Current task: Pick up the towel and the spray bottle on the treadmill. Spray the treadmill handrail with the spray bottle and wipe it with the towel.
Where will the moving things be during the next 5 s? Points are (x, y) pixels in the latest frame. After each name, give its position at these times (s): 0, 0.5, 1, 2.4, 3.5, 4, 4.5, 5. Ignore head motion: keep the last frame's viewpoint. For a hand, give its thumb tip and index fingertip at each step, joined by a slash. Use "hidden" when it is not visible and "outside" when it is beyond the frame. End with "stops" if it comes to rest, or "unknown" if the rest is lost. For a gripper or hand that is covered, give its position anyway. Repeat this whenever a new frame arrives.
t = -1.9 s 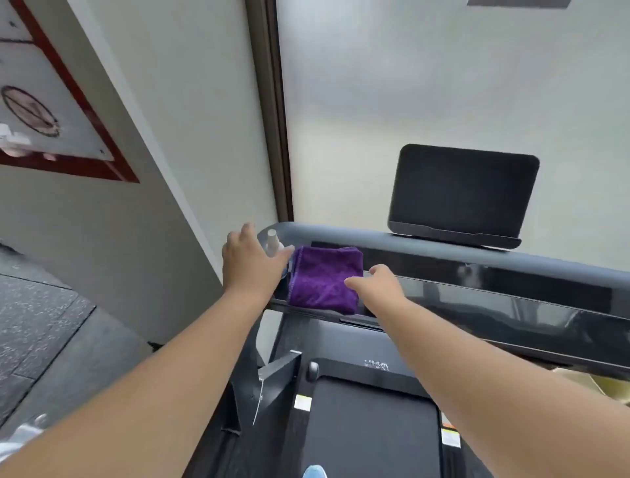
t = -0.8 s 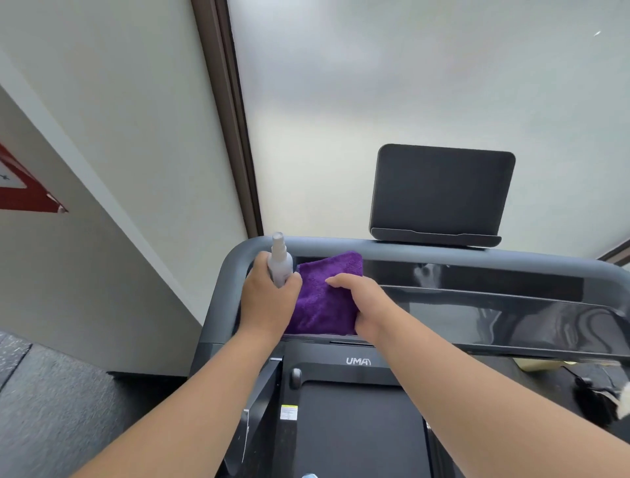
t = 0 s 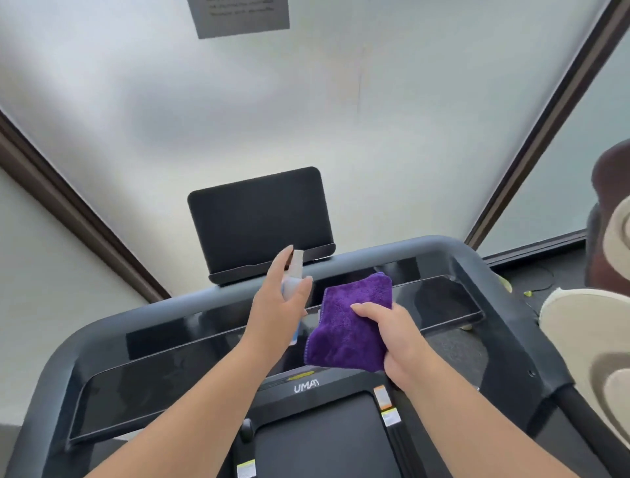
purple towel: (348, 324) (472, 332) (461, 357) (529, 312) (506, 291) (601, 418) (503, 290) (438, 233)
small white spray bottle: (293, 283) (412, 265) (422, 259) (437, 262) (467, 287) (542, 373) (445, 272) (422, 246)
left hand: (309, 278)/(297, 246) (410, 276)/(425, 242) (419, 267)/(438, 236) (437, 269)/(453, 242) (475, 298)/(488, 257) (548, 385)/(572, 334) (450, 281)/(461, 236) (426, 256)/(443, 214)
right hand: (352, 309)/(352, 303) (474, 317)/(475, 310) (470, 345)/(475, 342) (503, 321)/(526, 314) (474, 307)/(493, 280) (580, 442)/(613, 400) (462, 289)/(489, 263) (423, 249)/(442, 220)

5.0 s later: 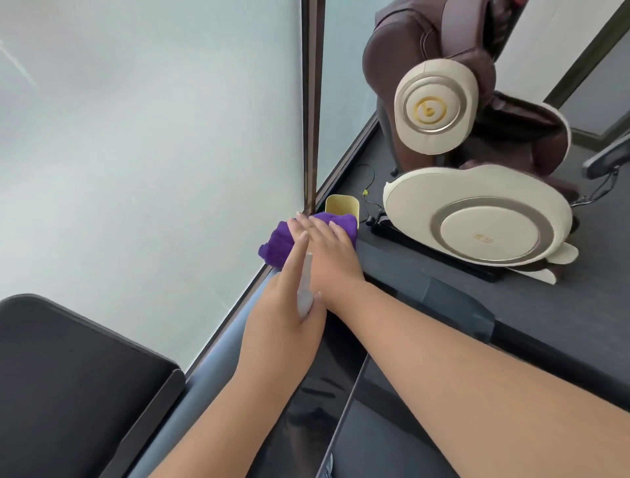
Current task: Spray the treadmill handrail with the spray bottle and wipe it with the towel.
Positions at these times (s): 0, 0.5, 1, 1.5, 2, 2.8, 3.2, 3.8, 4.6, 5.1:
purple towel: (300, 237) (478, 295) outside outside outside (623, 374) (560, 342) outside outside (508, 317)
small white spray bottle: (305, 292) (466, 321) outside outside outside (590, 340) (558, 332) outside outside (421, 327)
left hand: (316, 297)/(303, 233) (465, 328)/(496, 264) outside outside outside (588, 349)/(623, 289) (561, 339)/(584, 279) outside outside (423, 331)/(432, 271)
right hand: (296, 263)/(294, 215) (450, 317)/(446, 272) (629, 408)/outside outside outside (583, 367)/(554, 330) (514, 347)/(518, 310) outside outside (463, 301)/(469, 278)

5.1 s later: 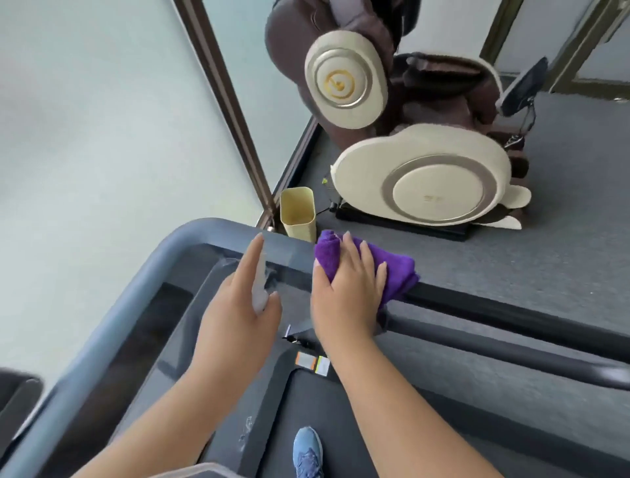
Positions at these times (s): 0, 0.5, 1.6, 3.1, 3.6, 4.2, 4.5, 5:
purple towel: (372, 264) (187, 224) outside (619, 392) (457, 338) (402, 305) (404, 316) (425, 334)
small white spray bottle: (260, 289) (120, 287) (567, 409) (464, 346) (400, 343) (381, 344) (401, 354) (454, 360)
left hand: (271, 293)/(257, 232) (140, 290)/(98, 237) (564, 415)/(593, 341) (469, 363)/(466, 331) (404, 350)/(408, 312) (385, 355)/(392, 315) (407, 359)/(419, 326) (459, 369)/(464, 329)
right hand: (322, 258)/(336, 235) (138, 250)/(154, 242) outside (606, 394)/(601, 379) (420, 321)/(418, 313) (415, 292)/(403, 282) (393, 304)/(389, 316) (438, 348)/(440, 337)

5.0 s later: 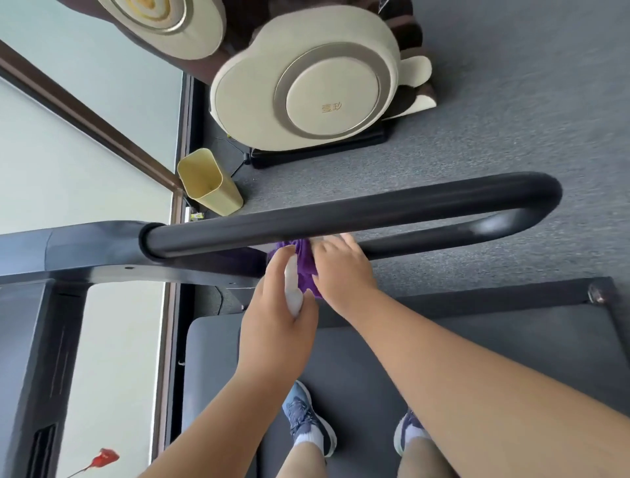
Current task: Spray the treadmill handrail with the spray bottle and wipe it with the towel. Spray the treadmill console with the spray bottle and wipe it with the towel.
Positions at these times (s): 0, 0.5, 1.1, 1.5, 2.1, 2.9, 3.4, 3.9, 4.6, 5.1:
purple towel: (301, 264) (419, 237) (377, 241) (426, 236) (495, 217) (254, 273) (219, 260) (142, 294) (20, 363) (87, 331)
small white spray bottle: (293, 291) (353, 281) (354, 300) (371, 295) (345, 290) (177, 332) (141, 367) (38, 407) outside outside
left hand: (306, 297)/(293, 251) (366, 288)/(356, 238) (363, 308)/(363, 258) (377, 301)/(374, 248) (351, 297)/(342, 248) (195, 338)/(174, 295) (162, 363)/(132, 324) (73, 400)/(13, 360) outside outside
right hand: (320, 273)/(318, 260) (444, 241)/(449, 209) (341, 274)/(345, 234) (408, 253)/(431, 218) (481, 246)/(465, 249) (241, 253)/(240, 259) (210, 234)/(212, 264) (144, 290)/(166, 263) outside/(18, 312) (83, 304)/(62, 287)

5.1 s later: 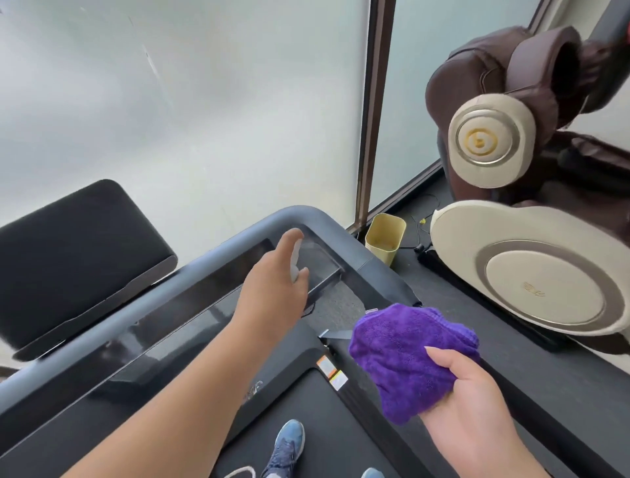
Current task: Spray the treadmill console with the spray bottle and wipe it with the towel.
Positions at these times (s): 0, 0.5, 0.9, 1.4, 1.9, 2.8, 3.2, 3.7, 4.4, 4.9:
purple towel: (408, 358) (440, 377) (406, 355) (355, 240) (315, 232) (287, 252) (284, 276) (271, 228) (267, 293) (275, 239)
small white spray bottle: (295, 263) (274, 259) (241, 236) (222, 256) (205, 261) (190, 254) (185, 265) (172, 266) (191, 272) (181, 283)
left hand: (302, 266)/(299, 232) (278, 263)/(278, 230) (244, 241)/(241, 206) (228, 259)/(227, 221) (211, 262)/(209, 229) (200, 258)/(196, 220) (195, 267)/(190, 230) (183, 268)/(176, 231) (200, 275)/(197, 240) (190, 286)/(186, 250)
right hand: (425, 351)/(412, 327) (463, 374)/(425, 345) (418, 349)/(402, 323) (334, 250)/(349, 248) (298, 248)/(330, 215) (255, 281)/(292, 245) (244, 302)/(291, 273) (234, 233)/(267, 206) (228, 317)/(263, 285) (244, 238)/(271, 213)

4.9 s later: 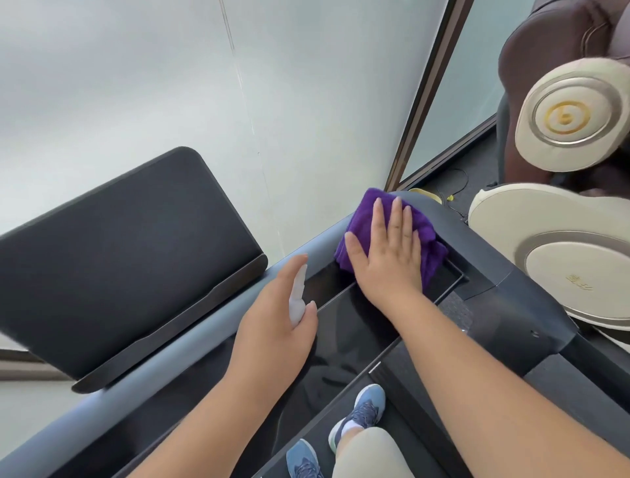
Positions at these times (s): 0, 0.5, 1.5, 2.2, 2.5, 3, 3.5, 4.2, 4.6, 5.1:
purple towel: (392, 239) (381, 303) (373, 264) (398, 273) (365, 267) (333, 358) (384, 299) (325, 352) (401, 294) (325, 308)
small white spray bottle: (297, 301) (283, 306) (242, 324) (234, 338) (239, 353) (252, 357) (230, 373) (252, 434) (237, 425) outside
left hand: (308, 305)/(302, 257) (299, 307)/(288, 257) (261, 326)/(248, 279) (250, 339)/(235, 292) (254, 352)/(238, 304) (273, 354)/(250, 304) (250, 366)/(221, 322) (271, 412)/(224, 377) (257, 411)/(220, 370) outside/(137, 464)
right hand: (352, 235)/(382, 202) (328, 334)/(349, 283) (320, 263)/(349, 223) (363, 274)/(377, 235) (309, 273)/(336, 227) (288, 379)/(280, 333) (350, 304)/(362, 261) (278, 418)/(269, 348) (363, 305)/(356, 266) (279, 303)/(290, 264)

